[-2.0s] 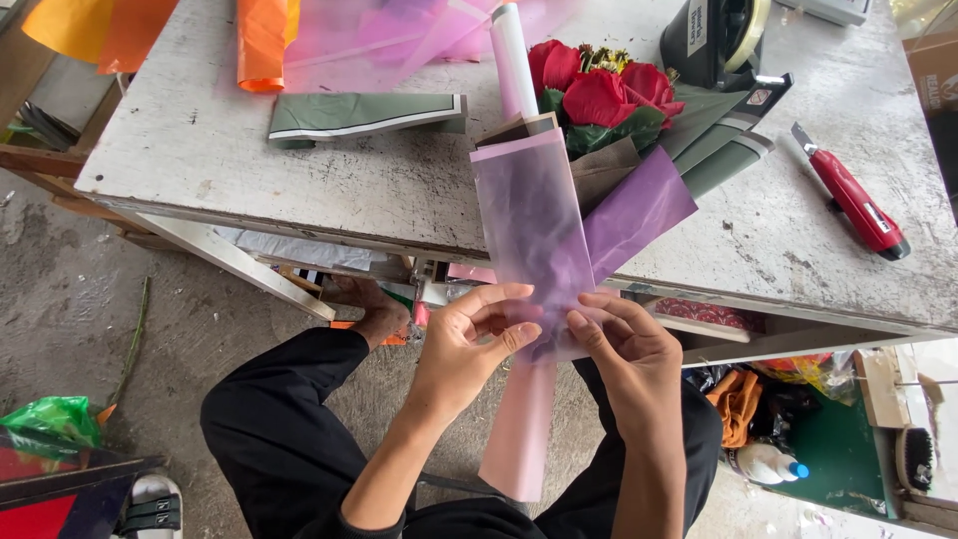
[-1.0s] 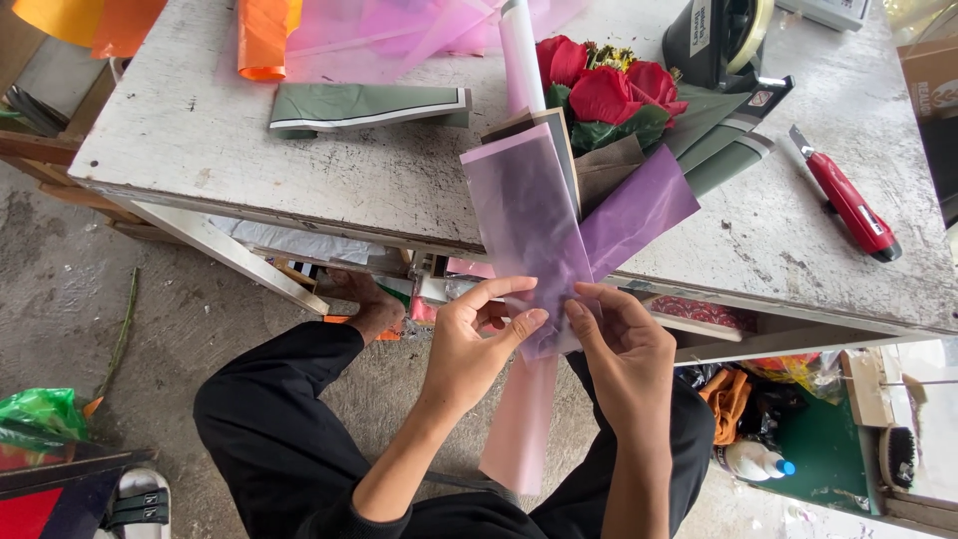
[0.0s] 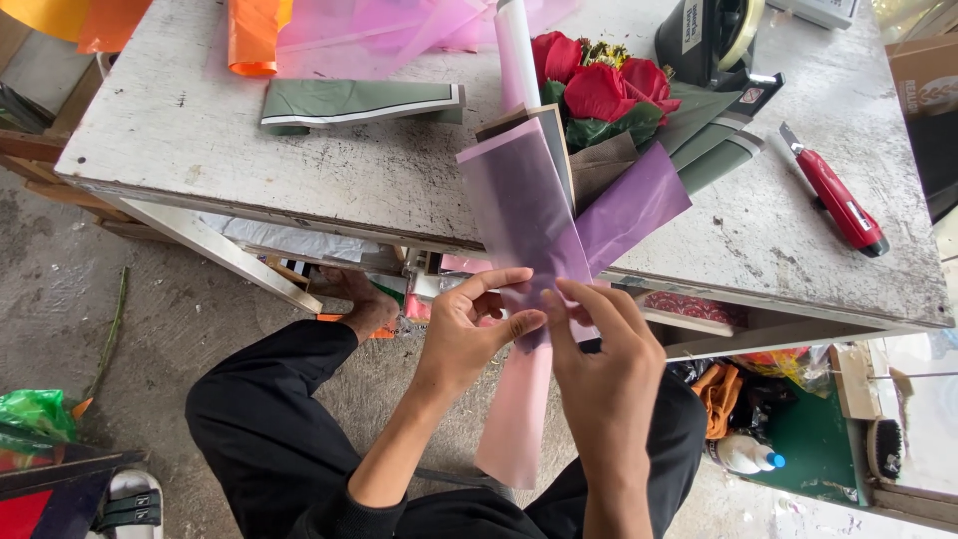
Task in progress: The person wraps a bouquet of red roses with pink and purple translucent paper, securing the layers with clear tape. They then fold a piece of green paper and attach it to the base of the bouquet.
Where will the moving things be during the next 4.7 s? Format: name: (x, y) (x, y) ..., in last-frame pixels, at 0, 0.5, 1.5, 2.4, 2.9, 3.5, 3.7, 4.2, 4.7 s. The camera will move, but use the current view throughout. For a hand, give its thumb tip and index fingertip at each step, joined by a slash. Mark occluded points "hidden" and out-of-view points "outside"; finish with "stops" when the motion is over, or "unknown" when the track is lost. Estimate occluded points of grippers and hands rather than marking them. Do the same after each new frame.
folded translucent purple paper: (524, 229) (530, 231) (529, 249) (542, 250) (534, 235) (538, 243) (535, 242) (533, 237) (528, 229)
left hand: (541, 321)/(529, 275) (529, 304)/(533, 277) (524, 298)/(535, 278) (577, 210)/(566, 140) (561, 128)/(527, 135) (610, 197)/(580, 175) (616, 191)/(583, 166) (596, 130)/(585, 116) (483, 170)/(484, 177)
right hand: (552, 297)/(559, 284) (533, 303)/(556, 282) (525, 315)/(562, 284) stops

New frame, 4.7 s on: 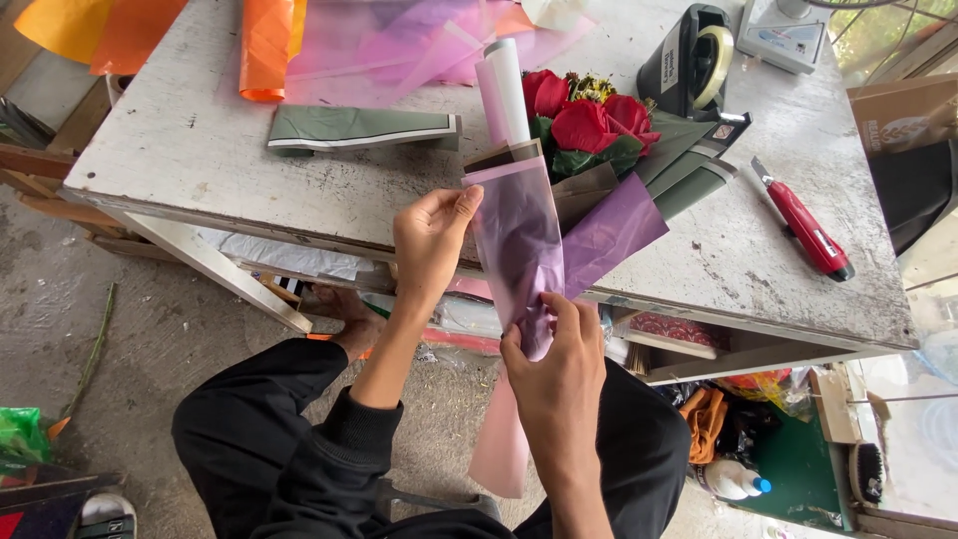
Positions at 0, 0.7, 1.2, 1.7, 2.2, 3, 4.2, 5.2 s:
bouquet of red roses wrapped in paper: (563, 211) (563, 211) (559, 210) (561, 208) (561, 212) (555, 214) (538, 183) (546, 167)
folded translucent purple paper: (519, 249) (521, 249) (518, 248) (523, 257) (514, 216) (515, 222) (534, 217) (557, 176)
left hand: (478, 194)/(479, 200) (462, 167)/(449, 154) (564, 148)/(530, 157) (568, 178)/(588, 157) (525, 301)/(558, 295) (541, 296)/(547, 303) (597, 257)/(619, 250) (615, 257)/(640, 234)
right hand: (518, 329)/(543, 297) (517, 330)/(542, 298) (516, 330)/(541, 298) (515, 333)/(554, 299) (525, 333)/(593, 304) (538, 340)/(565, 323) (612, 299)/(632, 271) (636, 277)/(694, 220)

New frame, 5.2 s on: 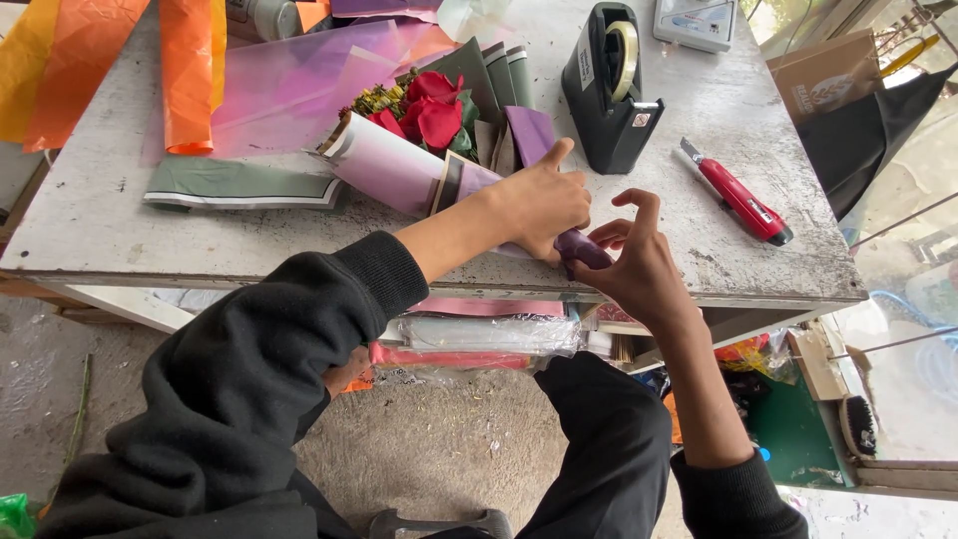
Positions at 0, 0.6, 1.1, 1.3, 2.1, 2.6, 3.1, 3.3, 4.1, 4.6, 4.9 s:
bouquet of red roses wrapped in paper: (472, 177) (470, 175) (469, 172) (470, 171) (502, 169) (502, 165) stops
folded translucent purple paper: (482, 184) (479, 181) (476, 178) (478, 176) (543, 223) stops
strip of clear tape: hidden hidden hidden hidden hidden hidden (658, 150) (658, 183) (636, 210) (657, 186) (662, 184)
left hand: (554, 254)/(574, 228) (553, 259)/(566, 228) (551, 263)/(556, 232) (554, 265)/(553, 233) (606, 226)/(588, 207) (607, 220)/(591, 201) (610, 215)/(593, 198) (609, 215)/(591, 194) (613, 210)/(593, 188) (615, 206)/(592, 185) (611, 216)/(592, 193)
right hand: (571, 271)/(615, 207) (568, 271)/(615, 204) (569, 268)/(615, 201) (569, 269)/(616, 202) (663, 73)/(665, 88) (638, 83)/(648, 91) (685, 176)/(676, 196) (681, 240)/(667, 256) (644, 274)/(643, 278) (679, 233)/(672, 242) (682, 230)/(682, 238)

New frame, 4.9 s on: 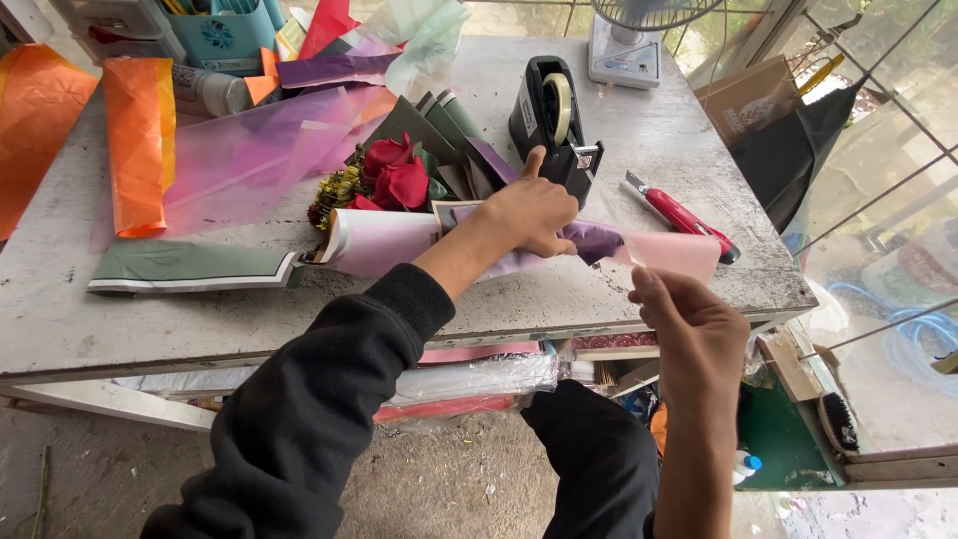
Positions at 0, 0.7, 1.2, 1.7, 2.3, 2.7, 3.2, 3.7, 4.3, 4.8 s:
folded translucent purple paper: (510, 260) (507, 255) (505, 252) (503, 252) (503, 249) (503, 247) (501, 245) (501, 248) (498, 243) (498, 239)
strip of clear tape: (609, 228) (590, 238) (587, 225) (581, 226) (582, 217) (582, 215) (580, 206) (580, 203) (576, 195) (578, 187)
left hand: (572, 254)/(551, 233) (574, 242)/(556, 224) stops
right hand: (633, 270)/(636, 276) (591, 305)/(596, 305) (587, 308)/(593, 308) (580, 307)/(584, 308) (580, 289)/(585, 304) (580, 283)/(584, 302) (580, 265)/(580, 277) (580, 263)/(579, 272) (568, 245)/(567, 268) (573, 237)/(564, 253)

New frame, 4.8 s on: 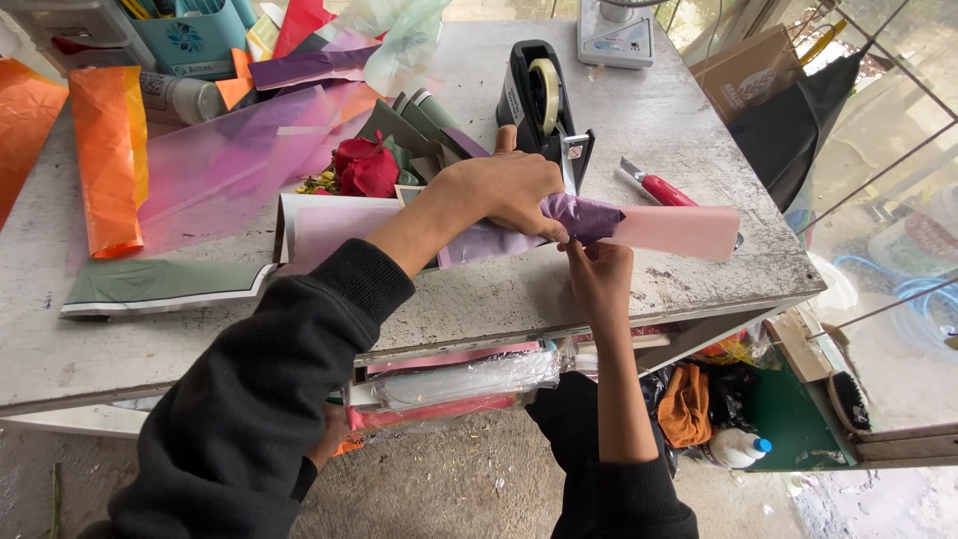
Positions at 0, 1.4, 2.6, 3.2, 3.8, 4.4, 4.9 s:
bouquet of red roses wrapped in paper: (434, 199) (442, 200) (443, 200) (447, 197) (459, 197) stops
folded translucent purple paper: (486, 243) (491, 242) (495, 245) (498, 243) (512, 245) stops
strip of clear tape: (569, 183) (567, 176) (572, 178) (575, 175) (589, 178) stops
left hand: (563, 239)/(531, 220) (572, 244)/(538, 224) (569, 244)/(537, 231) (572, 239)/(541, 230) (588, 242)/(557, 226) stops
right hand: (566, 235)/(558, 253) (564, 207)/(554, 194) (614, 159)/(573, 165) (572, 158)/(574, 136) (593, 138)/(592, 139) (586, 140)/(586, 140) (584, 147)/(584, 147)

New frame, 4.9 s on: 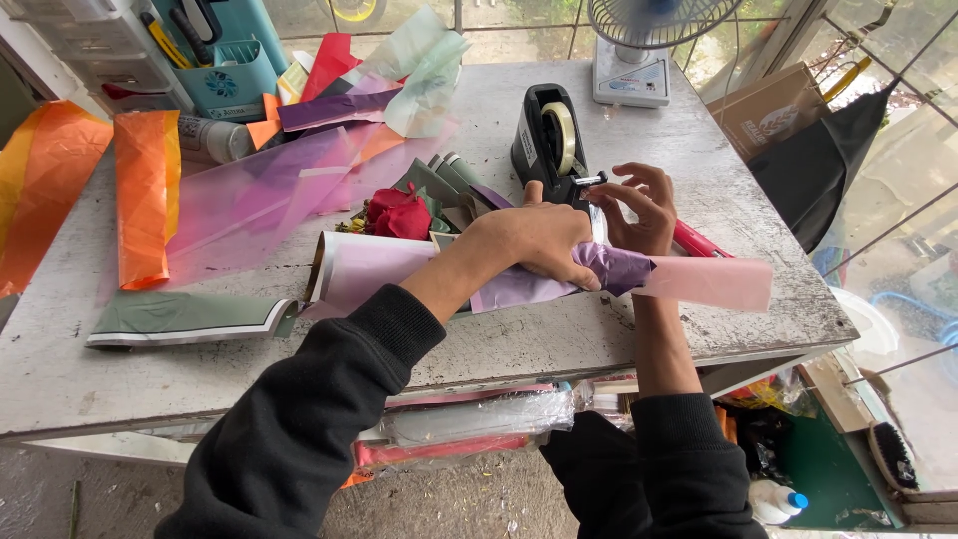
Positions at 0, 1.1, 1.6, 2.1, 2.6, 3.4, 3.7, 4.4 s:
bouquet of red roses wrapped in paper: (467, 238) (451, 241) (447, 249) (450, 254) (454, 256) (463, 257) (459, 256) (459, 266)
folded translucent purple paper: (519, 286) (507, 289) (503, 300) (504, 307) (507, 313) (516, 315) (513, 315) (509, 331)
strip of clear tape: (597, 223) hidden (596, 300) (596, 310) (591, 312) (594, 311) hidden hidden
left hand: (594, 284)/(563, 266) (581, 285)/(547, 278) (583, 294)/(549, 286) (582, 299)/(556, 289) (582, 310)/(568, 286) (583, 310)/(576, 280) (580, 325)/(568, 285) (570, 343)/(560, 303)
right hand: (594, 189)/(594, 189) (577, 273)/(586, 280) (583, 321)/(590, 320) (586, 326)/(586, 324) (583, 318)/(581, 326) (593, 320)/(591, 321) (640, 342)/(630, 324) (581, 344)/(590, 307)

